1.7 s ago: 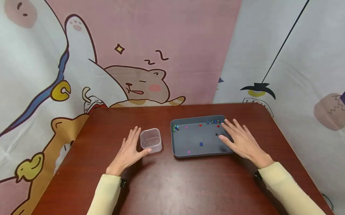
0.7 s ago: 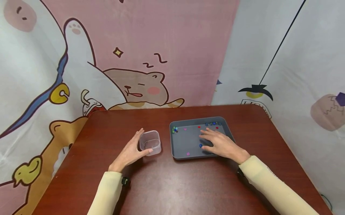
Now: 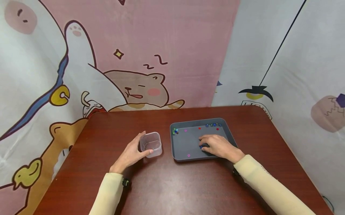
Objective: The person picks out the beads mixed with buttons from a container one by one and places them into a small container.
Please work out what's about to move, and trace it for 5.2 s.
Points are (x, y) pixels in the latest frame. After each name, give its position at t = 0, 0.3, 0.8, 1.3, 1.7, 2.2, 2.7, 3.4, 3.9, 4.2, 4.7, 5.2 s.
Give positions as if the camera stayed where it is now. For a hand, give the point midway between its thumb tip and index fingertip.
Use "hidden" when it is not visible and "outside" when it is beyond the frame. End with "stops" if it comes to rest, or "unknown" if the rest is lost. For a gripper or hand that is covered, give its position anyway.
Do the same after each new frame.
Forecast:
blue glass bead: (201, 147) (201, 146) (195, 138) (177, 133) (163, 136) (153, 140) (154, 142) (151, 144) stops
right hand: (205, 148) (205, 147) (199, 139) (181, 134) (168, 136) (157, 140) (158, 143) (162, 144) (177, 138) (180, 134) (180, 129) (177, 134)

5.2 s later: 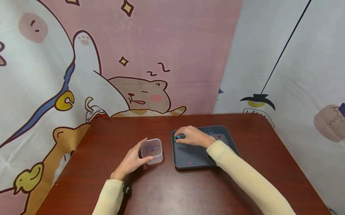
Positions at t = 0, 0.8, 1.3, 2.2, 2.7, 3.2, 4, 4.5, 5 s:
yellow-green glass bead: (175, 140) (175, 140) (175, 140) (176, 139) (176, 134) (175, 131) (166, 137) (159, 142) (155, 146)
right hand: (179, 140) (178, 142) (177, 141) (178, 141) (179, 135) (178, 133) (169, 139) (162, 144) (159, 148)

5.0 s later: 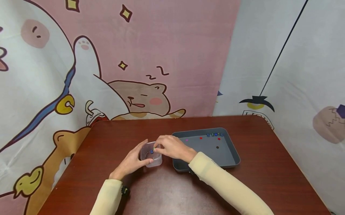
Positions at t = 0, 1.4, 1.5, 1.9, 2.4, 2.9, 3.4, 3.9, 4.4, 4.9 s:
right hand: (158, 150) (177, 138) (178, 139) (178, 141) (178, 142) (180, 142) (181, 143) (181, 144) (181, 143) (180, 139)

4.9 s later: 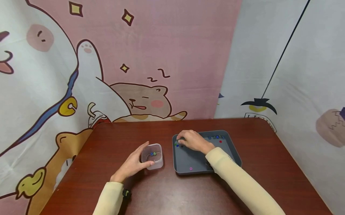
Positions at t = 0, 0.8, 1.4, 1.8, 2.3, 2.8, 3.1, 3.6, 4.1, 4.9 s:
clear green glass bead: (178, 140) (179, 132) (176, 132) (172, 136) (163, 141) (159, 147) (157, 149) (157, 152) stops
right hand: (181, 141) (182, 134) (179, 134) (175, 137) (166, 142) (162, 147) (160, 150) (160, 152) (163, 151) (207, 134)

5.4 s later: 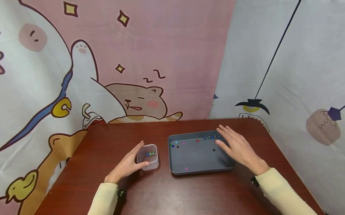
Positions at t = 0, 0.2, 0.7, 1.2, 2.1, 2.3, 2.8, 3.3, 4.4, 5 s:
clear blue-swirl glass bead: (205, 138) (205, 138) (205, 138) (205, 138) (205, 138) (205, 138) (205, 138) (204, 140) (204, 142) (196, 132)
left hand: (150, 153) (149, 152) (155, 143) (186, 138) (207, 137) (210, 138) (211, 139) (208, 141) (209, 144) (202, 135)
right hand: (221, 137) (224, 139) (227, 144) (228, 147) unknown

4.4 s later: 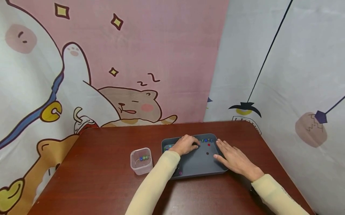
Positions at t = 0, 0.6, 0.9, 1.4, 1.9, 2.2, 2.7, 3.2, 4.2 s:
clear blue-swirl glass bead: (199, 145) (191, 135) (174, 137) (149, 143) (140, 151) (138, 153) (138, 156) (139, 158) hidden
left hand: (203, 146) (196, 138) (179, 139) (155, 145) (145, 152) (143, 155) (143, 156) (143, 158) (176, 141)

